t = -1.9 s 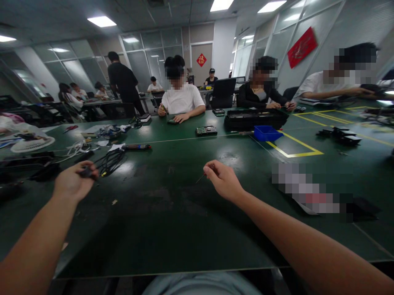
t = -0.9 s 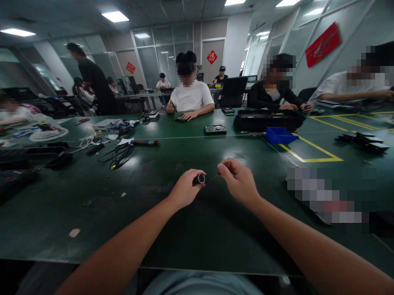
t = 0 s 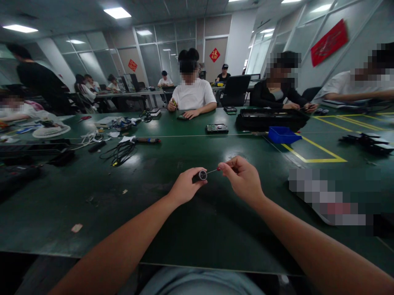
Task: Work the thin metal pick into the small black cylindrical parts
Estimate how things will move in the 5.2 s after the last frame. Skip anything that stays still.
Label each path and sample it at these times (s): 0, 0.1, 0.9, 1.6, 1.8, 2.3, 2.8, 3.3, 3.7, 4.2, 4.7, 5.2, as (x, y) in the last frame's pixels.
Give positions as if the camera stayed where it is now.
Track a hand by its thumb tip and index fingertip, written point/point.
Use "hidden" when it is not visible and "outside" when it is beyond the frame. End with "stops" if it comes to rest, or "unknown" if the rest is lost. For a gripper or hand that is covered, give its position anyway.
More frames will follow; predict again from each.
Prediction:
right hand: (220, 164)/(223, 168) (222, 164)/(220, 166) (222, 164)/(219, 163) (228, 157)/(224, 162) (226, 159)/(223, 163) (219, 163)/(222, 170) (222, 162)/(218, 167) (223, 162)/(219, 162) (225, 161)/(218, 165) (223, 163)/(220, 161) (224, 163)/(218, 164) (224, 162)/(220, 159)

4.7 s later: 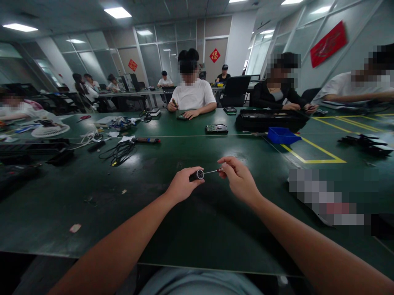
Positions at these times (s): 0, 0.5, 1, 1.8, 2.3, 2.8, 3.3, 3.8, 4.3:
thin metal pick: (214, 171) (213, 170) (214, 172) (214, 172) (214, 171) (214, 168) (217, 166) stops
left hand: (203, 181)/(204, 170) (202, 180)/(204, 168) (202, 181)/(204, 170) (202, 181)/(204, 170) (202, 182)/(204, 171) (203, 180)/(204, 169) (203, 180)/(204, 170) (206, 182)/(206, 174) (215, 204)/(215, 198)
right hand: (223, 164)/(218, 164) (223, 163)/(219, 159) (222, 165)/(217, 166) (220, 163)/(217, 167) (222, 163)/(218, 166) (222, 161)/(221, 162) (229, 155)/(226, 161) stops

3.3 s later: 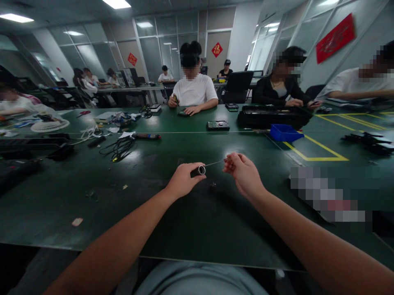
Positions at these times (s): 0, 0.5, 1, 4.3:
left hand: (204, 176)/(206, 167) (207, 178)/(207, 171) (216, 200)/(216, 194) (83, 160)/(82, 155)

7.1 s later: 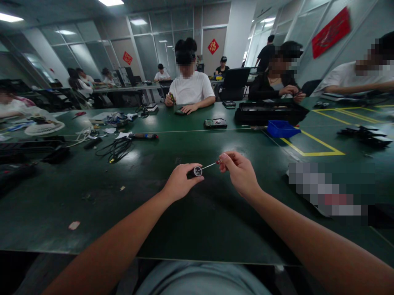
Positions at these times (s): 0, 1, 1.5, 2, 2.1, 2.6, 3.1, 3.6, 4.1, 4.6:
right hand: (221, 154)/(219, 160) (219, 159)/(215, 164) (219, 157)/(214, 162) (216, 160)/(215, 159) (216, 162)/(216, 156) (218, 161)/(214, 162) (219, 157)/(216, 162) (219, 158)/(214, 161) (220, 157)/(215, 161) (224, 152)/(220, 159)

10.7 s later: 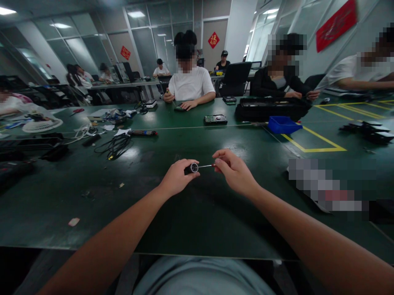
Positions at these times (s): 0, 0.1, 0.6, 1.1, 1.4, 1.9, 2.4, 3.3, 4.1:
small black cylindrical part: (191, 169) (192, 168) (191, 167) (192, 168) (192, 169) (194, 167) (195, 170) (195, 171) (200, 179)
left hand: (198, 174)/(199, 163) (198, 174)/(199, 163) (198, 173)/(198, 162) (198, 173)/(199, 163) (198, 174)/(200, 164) (200, 173)/(202, 162) (201, 176)/(202, 164) (200, 177)/(201, 165) (208, 182)/(210, 177)
right hand: (216, 159)/(213, 159) (215, 162)/(213, 159) (214, 161)/(213, 158) (214, 159)/(213, 158) (216, 159)/(214, 157) (222, 150)/(220, 158) (219, 154)/(218, 158) (214, 162)/(213, 163) (218, 157)/(217, 158)

